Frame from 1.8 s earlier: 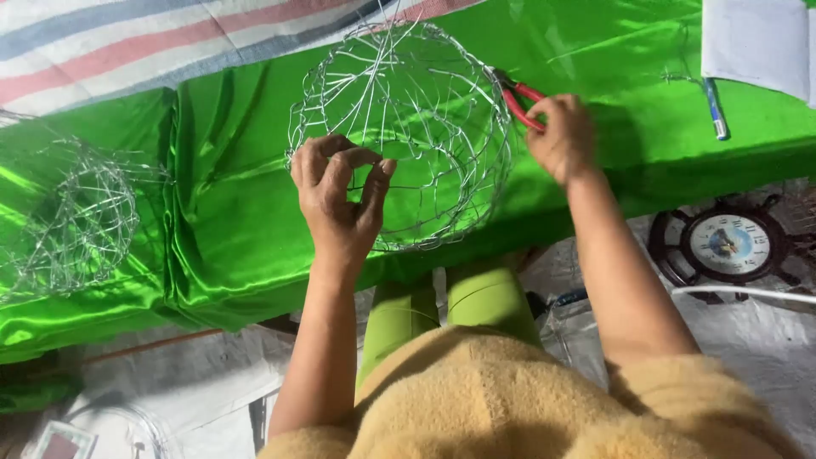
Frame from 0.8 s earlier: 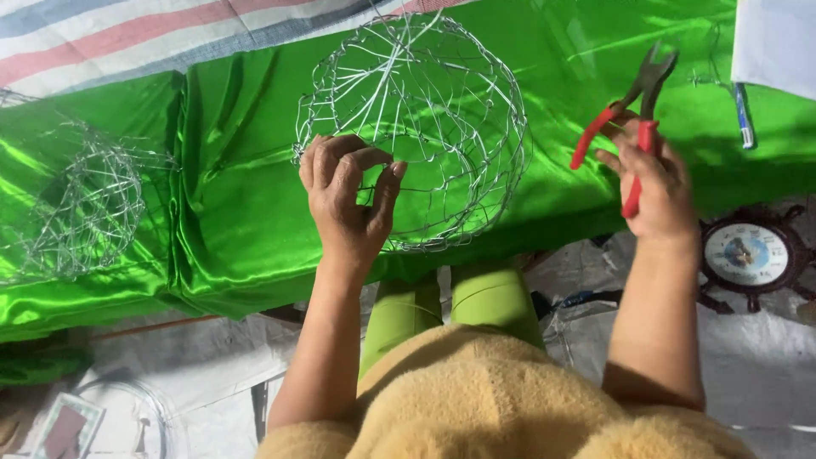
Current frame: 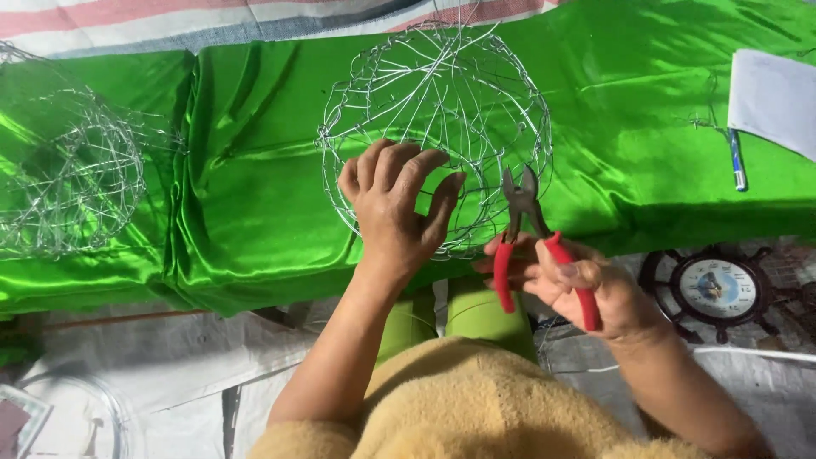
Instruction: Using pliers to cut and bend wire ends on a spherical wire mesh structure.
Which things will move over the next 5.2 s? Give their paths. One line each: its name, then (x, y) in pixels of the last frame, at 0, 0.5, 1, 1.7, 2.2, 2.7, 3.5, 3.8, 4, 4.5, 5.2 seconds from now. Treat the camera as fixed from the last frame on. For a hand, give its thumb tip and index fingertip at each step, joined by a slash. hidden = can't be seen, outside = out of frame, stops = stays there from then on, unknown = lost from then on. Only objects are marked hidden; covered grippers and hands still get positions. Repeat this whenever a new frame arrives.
red-handled cutting pliers: (532, 240) (526, 237) (519, 231) (505, 239) (506, 235) (505, 236) (508, 237) (523, 256) (541, 241) (531, 242) (538, 237)
left hand: (460, 176)/(445, 156) (465, 168)/(446, 162) (463, 169)/(454, 151) (455, 170)/(465, 163) (466, 168)/(465, 162) (466, 168)/(464, 162) (460, 169)/(468, 169) (452, 164)/(464, 160) (452, 166)/(466, 162) stops
right hand: (567, 270)/(573, 289) (551, 247)/(566, 264) (539, 247)/(527, 253) (527, 256)/(535, 274) (519, 247)/(520, 262) (496, 242)/(490, 256) (494, 249)/(492, 270) (528, 271)/(541, 293) (565, 259)/(572, 277) (566, 250)/(568, 271) (555, 249)/(561, 265)

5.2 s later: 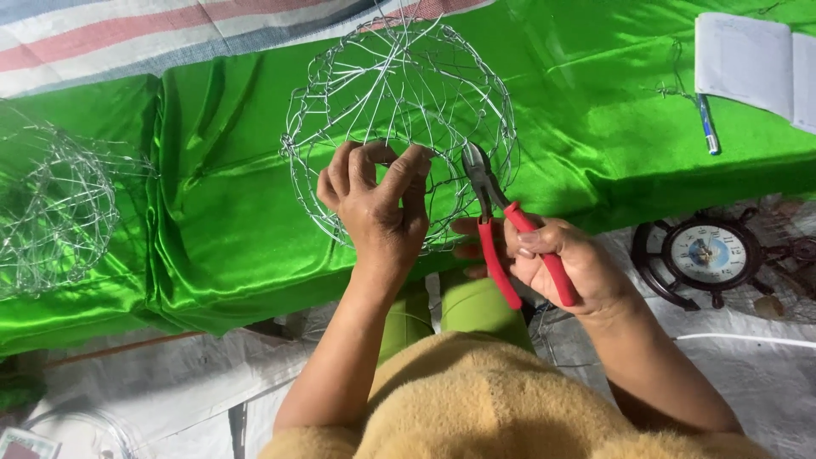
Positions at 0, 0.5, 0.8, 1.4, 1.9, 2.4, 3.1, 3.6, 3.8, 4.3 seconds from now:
red-handled cutting pliers: (504, 222) (498, 217) (494, 216) (492, 229) (531, 237) (502, 270) (497, 261) (494, 262) (492, 257) (541, 249)
left hand: (415, 161)/(427, 161) (416, 164)/(427, 162) (417, 164)/(425, 162) (414, 164)/(422, 161) (366, 143)/(368, 143) (386, 170)/(378, 161) (438, 209)/(435, 194) stops
right hand: (520, 232)/(529, 247) (498, 235)/(491, 245) (489, 231)/(483, 244) (490, 245)/(487, 255) (540, 306)/(553, 278) (509, 337)/(501, 306) (506, 321)/(487, 293) (495, 307)/(489, 288) (491, 305)/(482, 290) (545, 302)/(517, 247)

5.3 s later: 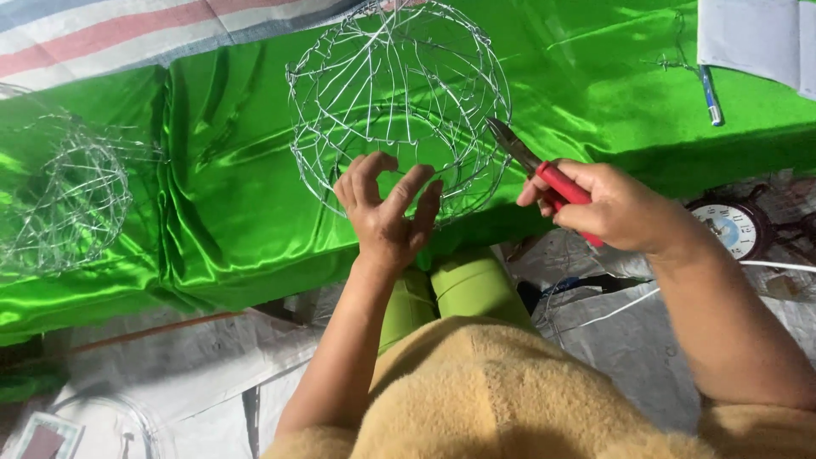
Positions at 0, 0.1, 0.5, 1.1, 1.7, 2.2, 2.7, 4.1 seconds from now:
red-handled cutting pliers: (542, 177) (539, 181) (543, 236) (555, 233) (501, 225) (460, 223) (447, 228) (473, 228)
spherical wire mesh basket: (400, 115) (400, 118) (391, 126) (393, 89) (377, 89) (374, 98) (375, 99) (383, 106)
left hand: (434, 179)/(425, 169) (432, 184)/(426, 171) (419, 175)/(399, 163) (337, 122)/(304, 130) (345, 143)/(322, 123) (394, 179)/(380, 170) (394, 183)/(382, 181) (408, 192)/(390, 193)
right hand: (558, 218)/(525, 203) (549, 231)/(521, 200) (552, 283)/(521, 234) (563, 279)/(532, 247) (515, 269)/(480, 229) (471, 273)/(446, 233) (457, 278)/(430, 235) (492, 246)/(455, 246)

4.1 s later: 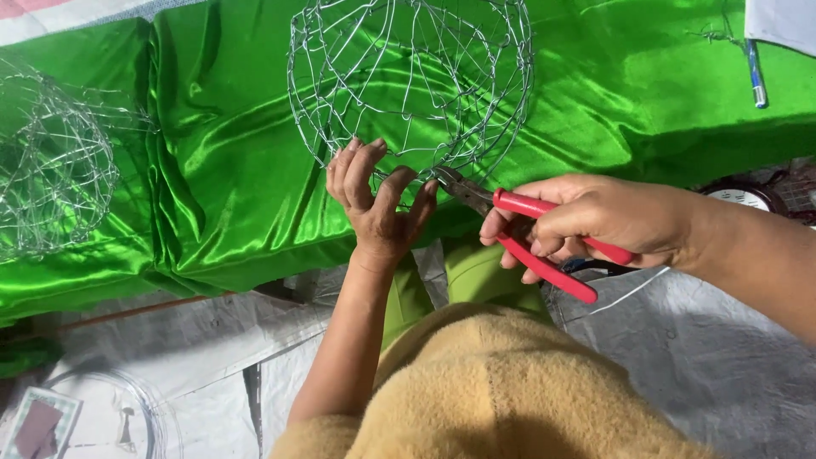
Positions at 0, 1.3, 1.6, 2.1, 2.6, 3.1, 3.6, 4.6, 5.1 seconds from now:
red-handled cutting pliers: (510, 222) (523, 230) (558, 200) (552, 189) (544, 168) (546, 177) (544, 185) (537, 214) (542, 199)
spherical wire mesh basket: (409, 77) (409, 70) (411, 67) (415, 70) (417, 58) (419, 62) (416, 67) (409, 62) (403, 29)
left hand: (433, 177)/(413, 177) (413, 156)/(403, 159) (416, 158)/(405, 160) (419, 162)/(408, 163) (448, 145)/(437, 131) (456, 133)/(459, 133) (455, 144)/(460, 154) (441, 146)/(448, 143) (366, 121)/(384, 115)
right hand: (533, 244)/(487, 240) (550, 263)/(488, 237) (589, 236)/(524, 202) (576, 222)/(519, 197) (567, 197)/(512, 183) (566, 209)/(514, 188) (569, 215)/(518, 200) (539, 266)/(506, 230) (532, 236)/(520, 198)

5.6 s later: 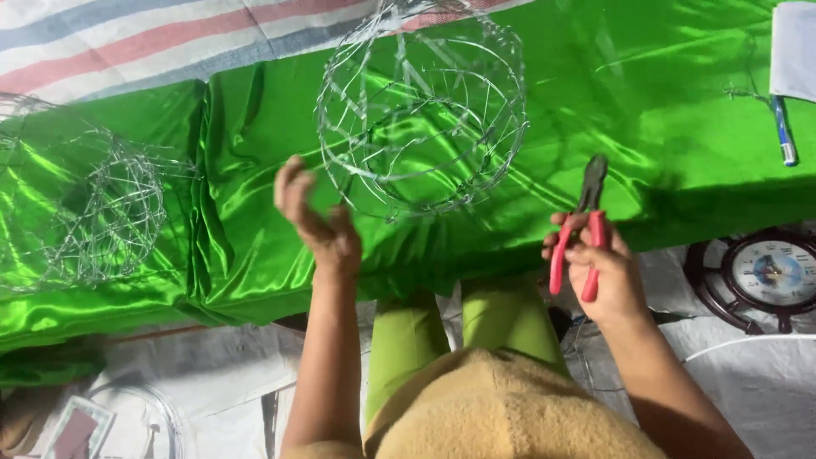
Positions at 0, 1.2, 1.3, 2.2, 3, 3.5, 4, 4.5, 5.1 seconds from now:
red-handled cutting pliers: (584, 223) (603, 174) (601, 180) (506, 268) (514, 266) (528, 265) (529, 268) (510, 262) (499, 243)
spherical wire mesh basket: (420, 110) (420, 110) (422, 103) (411, 135) (415, 135) (417, 144) (426, 146) (423, 145) (418, 138)
left hand: (337, 203)/(314, 175) (458, 156)/(445, 121) (461, 149)/(440, 118) (415, 178)/(395, 164) (446, 212)/(429, 194) (450, 218)/(425, 215) (454, 234)/(429, 234) (446, 229)/(418, 227) (434, 224)/(418, 227)
right hand: (568, 257)/(569, 223) (589, 225)/(594, 171) (591, 235)/(594, 172) (535, 342)/(489, 259) (557, 343)/(499, 267) (572, 329)/(500, 267) (568, 315)/(495, 270) (541, 306)/(537, 302) (524, 287)/(508, 285)

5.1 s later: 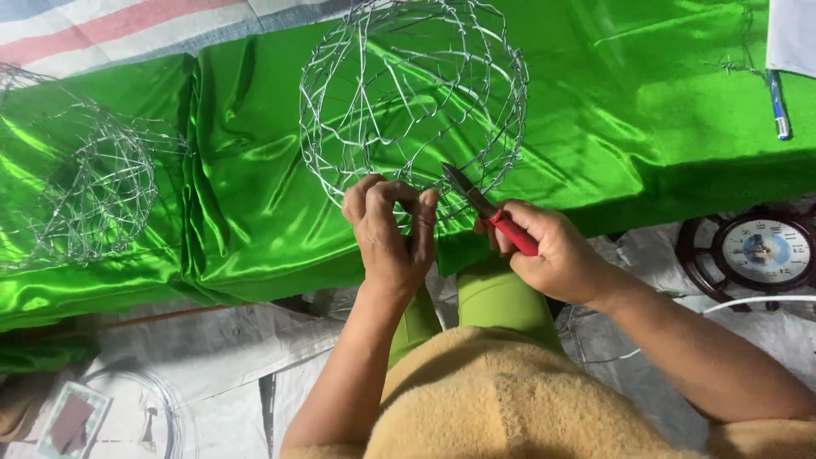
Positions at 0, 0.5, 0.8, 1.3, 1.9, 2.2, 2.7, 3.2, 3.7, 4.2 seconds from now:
red-handled cutting pliers: (495, 217) (511, 225) (552, 223) (588, 198) (572, 163) (559, 191) (521, 253) (502, 256) stops
spherical wire mesh basket: (413, 110) (421, 88) (431, 82) (419, 91) (418, 67) (408, 59) (412, 112) (409, 115) stops
left hand: (430, 194)/(413, 197) (450, 189)/(412, 187) (391, 177)/(360, 159) (362, 250)/(326, 220) (419, 134)/(415, 135) (338, 89)/(343, 89) (354, 175)/(329, 169) (444, 206)/(432, 192) (444, 199)/(437, 203) (462, 202)/(456, 190)
right hand: (519, 261)/(504, 258) (550, 281)/(510, 250) (571, 291)/(554, 250) (586, 244)/(582, 206) (555, 204)/(553, 165) (549, 228)/(540, 190) (531, 303)/(507, 260) (524, 305)/(499, 269) (531, 310)/(500, 273) (516, 309)/(491, 266)

